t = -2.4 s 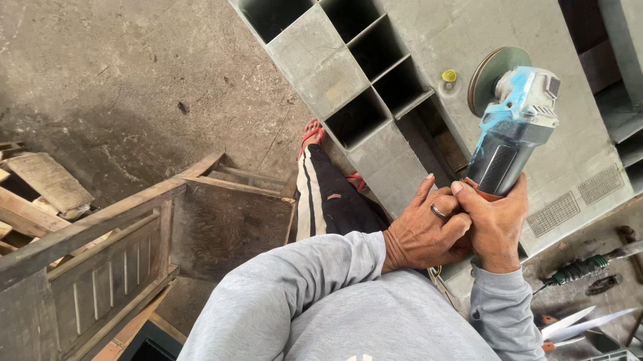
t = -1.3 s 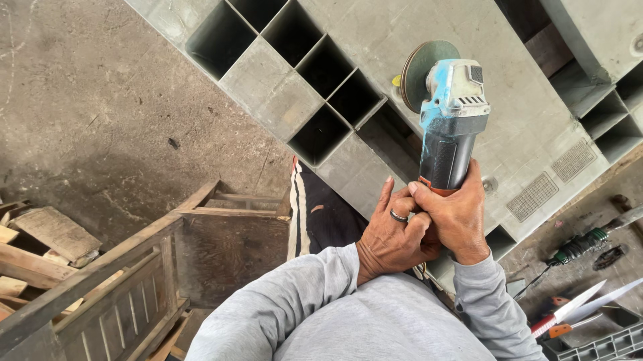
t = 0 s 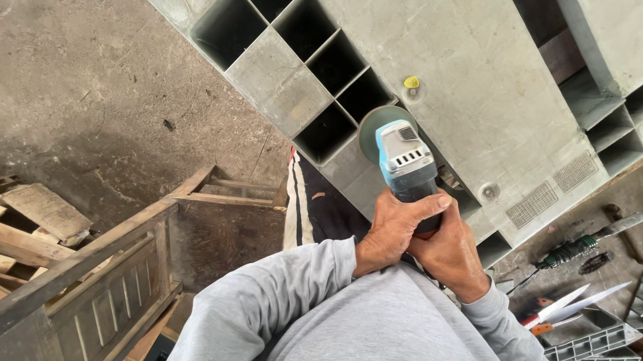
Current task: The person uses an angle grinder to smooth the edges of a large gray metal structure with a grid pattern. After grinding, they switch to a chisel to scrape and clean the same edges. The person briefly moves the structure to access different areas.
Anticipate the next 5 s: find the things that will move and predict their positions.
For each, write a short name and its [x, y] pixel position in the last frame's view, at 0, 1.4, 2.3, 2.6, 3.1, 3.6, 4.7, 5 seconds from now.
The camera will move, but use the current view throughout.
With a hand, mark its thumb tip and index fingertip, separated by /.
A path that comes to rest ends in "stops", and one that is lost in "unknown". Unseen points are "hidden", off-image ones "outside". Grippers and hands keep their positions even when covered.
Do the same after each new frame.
blue and orange angle grinder: [407, 170] [420, 163] [412, 156] [430, 140] [403, 159] [402, 149] [401, 177] [421, 158]
left hand: [445, 196]/[438, 190] [455, 191]/[451, 184] [450, 184]/[447, 175] [464, 171]/[461, 163] [440, 187]/[438, 182] [440, 178]/[439, 172] [441, 203]/[440, 194] [458, 186]/[455, 179]
right hand: [400, 234]/[433, 190] [419, 226]/[449, 177] [420, 219]/[445, 167] [426, 207]/[460, 157] [406, 229]/[430, 180] [413, 216]/[437, 160] [417, 236]/[443, 183] [427, 220]/[456, 167]

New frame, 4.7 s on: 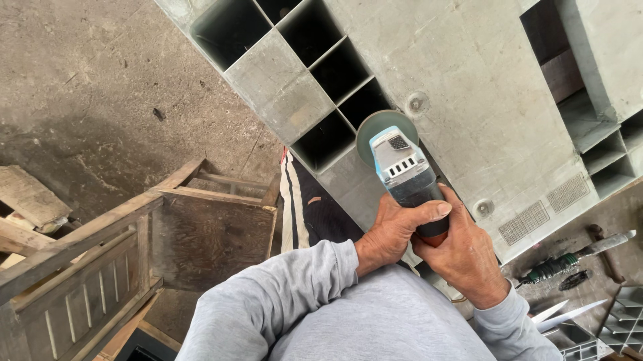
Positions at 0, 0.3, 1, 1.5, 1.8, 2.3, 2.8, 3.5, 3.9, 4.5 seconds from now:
blue and orange angle grinder: [404, 175] [427, 157] [399, 168] [407, 157] [417, 151] [431, 146] [434, 148] [393, 172] [406, 165] [423, 144]
left hand: [444, 205]/[443, 196] [464, 189]/[460, 182] [437, 197]/[435, 188] [446, 186]/[441, 176] [454, 181]/[449, 171] [468, 177]/[463, 171] [471, 184]/[466, 173] [435, 197]/[430, 186] [445, 192]/[440, 181] [460, 177]/[456, 167]
right hand: [416, 237]/[447, 184] [427, 222]/[462, 169] [410, 233]/[441, 179] [417, 220]/[445, 167] [422, 215]/[452, 163] [431, 214]/[464, 163] [434, 219]/[467, 165] [408, 234]/[436, 179] [415, 226]/[444, 174] [426, 211]/[459, 159]

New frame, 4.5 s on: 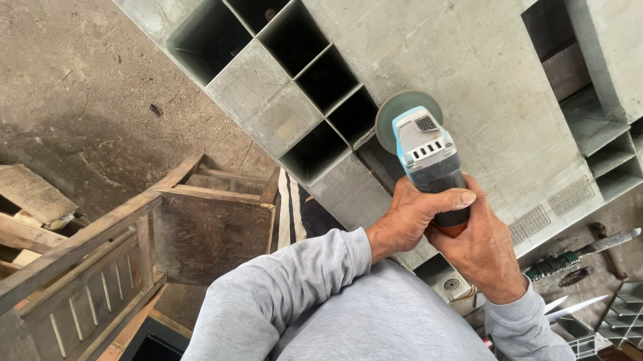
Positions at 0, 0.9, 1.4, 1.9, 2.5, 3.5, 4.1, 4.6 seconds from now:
blue and orange angle grinder: [429, 157] [406, 179] [425, 172] [468, 140] [420, 166] [421, 169] [440, 173] [437, 172]
left hand: [467, 198]/[463, 183] [447, 214]/[443, 198] [468, 206]/[463, 194] [506, 179]/[500, 165] [457, 200]/[452, 192] [461, 205]/[458, 191] [480, 216]/[477, 201] [478, 211]/[474, 199]
right hand: [430, 227]/[467, 174] [417, 243]/[451, 188] [433, 236]/[465, 184] [458, 216]/[500, 159] [422, 240]/[444, 188] [430, 238]/[460, 182] [441, 247]/[481, 189] [443, 243]/[480, 187]

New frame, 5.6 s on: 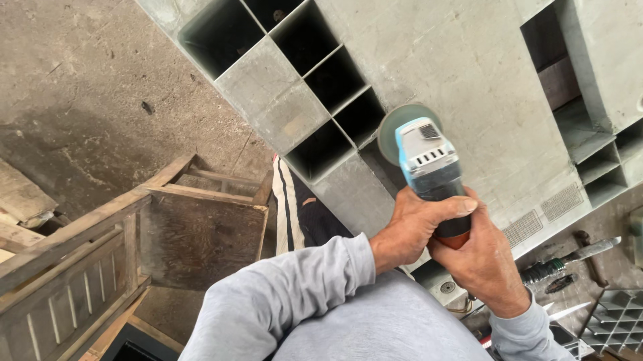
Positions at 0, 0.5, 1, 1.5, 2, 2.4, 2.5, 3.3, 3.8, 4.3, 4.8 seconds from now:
blue and orange angle grinder: [430, 167] [411, 170] [478, 222] [540, 256] [500, 236] [452, 124] [450, 107] outside outside outside outside
left hand: [467, 203]/[463, 193] [453, 209]/[450, 197] [503, 278]/[494, 253] [327, 219]/[314, 214] [237, 152]/[205, 136] [438, 214]/[421, 164] [444, 184]/[430, 148] outside outside outside outside
right hand: [433, 238]/[459, 186] [420, 245]/[458, 187] [440, 284]/[491, 242] [495, 303]/[516, 268] [455, 281]/[478, 255] [404, 192]/[434, 163] [395, 182]/[430, 148] [449, 14]/outside outside outside outside

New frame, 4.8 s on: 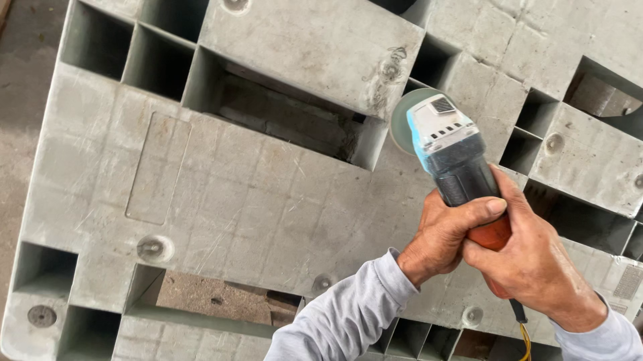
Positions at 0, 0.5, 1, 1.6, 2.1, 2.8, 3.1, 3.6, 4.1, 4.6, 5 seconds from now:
blue and orange angle grinder: [457, 163] [447, 147] [447, 143] [453, 207] [546, 275] [539, 349] outside outside outside outside outside
large gray grid pallet: [387, 100] [387, 100] [387, 100] [387, 100] [387, 100] [387, 100] [387, 100] [461, 274] [499, 263] [458, 237] [452, 253]
left hand: [497, 201]/[499, 186] [485, 179]/[488, 168] [486, 175]/[492, 173] [504, 244]/[499, 237] [588, 351]/[552, 302] outside outside outside outside outside outside
right hand: [465, 242]/[485, 162] [458, 226]/[472, 147] [460, 227]/[471, 147] [466, 284]/[501, 209] [509, 349]/[537, 292] outside/[522, 352] outside outside outside outside outside

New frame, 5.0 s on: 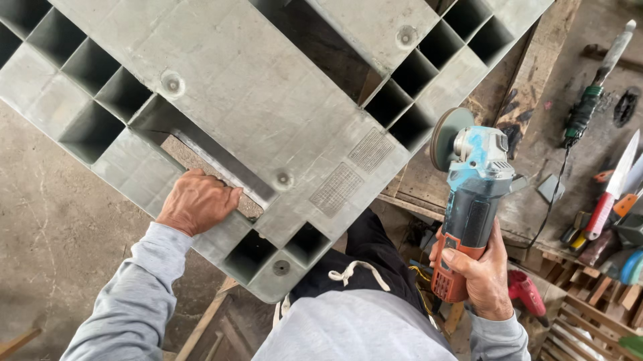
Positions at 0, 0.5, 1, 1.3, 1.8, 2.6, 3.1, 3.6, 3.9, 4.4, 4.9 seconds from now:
blue and orange angle grinder: [472, 199] [502, 138] [494, 108] [468, 131] [432, 141] [428, 141] [442, 132] [421, 150] [417, 142] [423, 133] [426, 135]
large gray grid pallet: [261, 70] [318, 83] stops
left hand: [240, 191]/[209, 212] [411, 203]/[406, 199] [522, 185]/[472, 144] [487, 166]/[442, 159] [480, 153]/[467, 149] [480, 152]/[467, 148] [493, 147]/[477, 143] [475, 160]/[461, 155] [469, 152]/[459, 147] [474, 145]/[467, 142] [476, 147]/[467, 146]
right hand: [445, 251]/[461, 213] [489, 200]/[501, 148] [484, 167]/[493, 123] [470, 191]/[483, 138] [454, 200]/[458, 141] [455, 198]/[454, 140] [461, 192]/[462, 140] [456, 205]/[450, 148] [449, 195]/[441, 139] [447, 190]/[446, 136] [447, 193]/[450, 141]

